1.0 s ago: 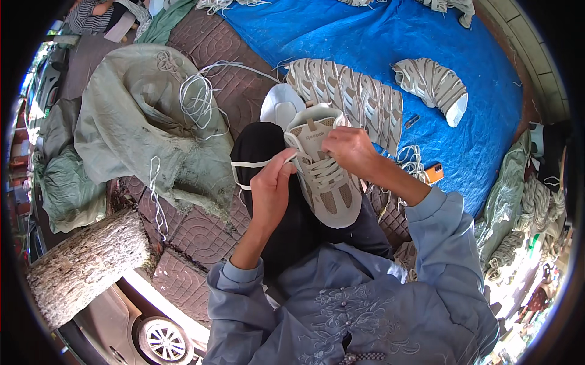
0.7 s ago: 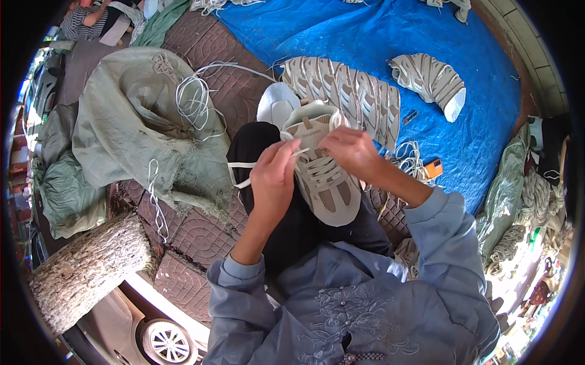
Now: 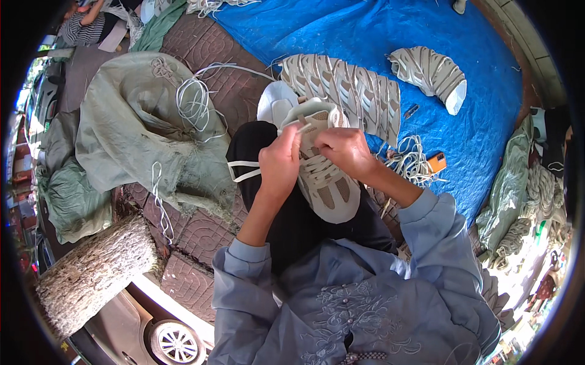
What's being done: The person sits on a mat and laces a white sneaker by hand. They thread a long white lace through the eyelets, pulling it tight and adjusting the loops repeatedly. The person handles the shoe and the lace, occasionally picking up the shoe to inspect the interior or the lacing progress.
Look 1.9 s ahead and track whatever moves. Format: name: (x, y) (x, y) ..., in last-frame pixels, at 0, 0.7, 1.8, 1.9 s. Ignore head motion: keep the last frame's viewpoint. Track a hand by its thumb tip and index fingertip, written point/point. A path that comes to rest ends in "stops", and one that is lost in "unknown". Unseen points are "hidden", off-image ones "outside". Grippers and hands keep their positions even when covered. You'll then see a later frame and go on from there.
flat white shoelace: (246, 166) (271, 162) (249, 171) (249, 171)
left hand: (298, 136)/(300, 127) (257, 144)/(265, 136) (306, 143)/(306, 141) (306, 144)/(306, 141)
right hand: (323, 149)/(320, 148) (309, 158)/(308, 156) (327, 146)/(324, 144) (326, 147)/(323, 144)

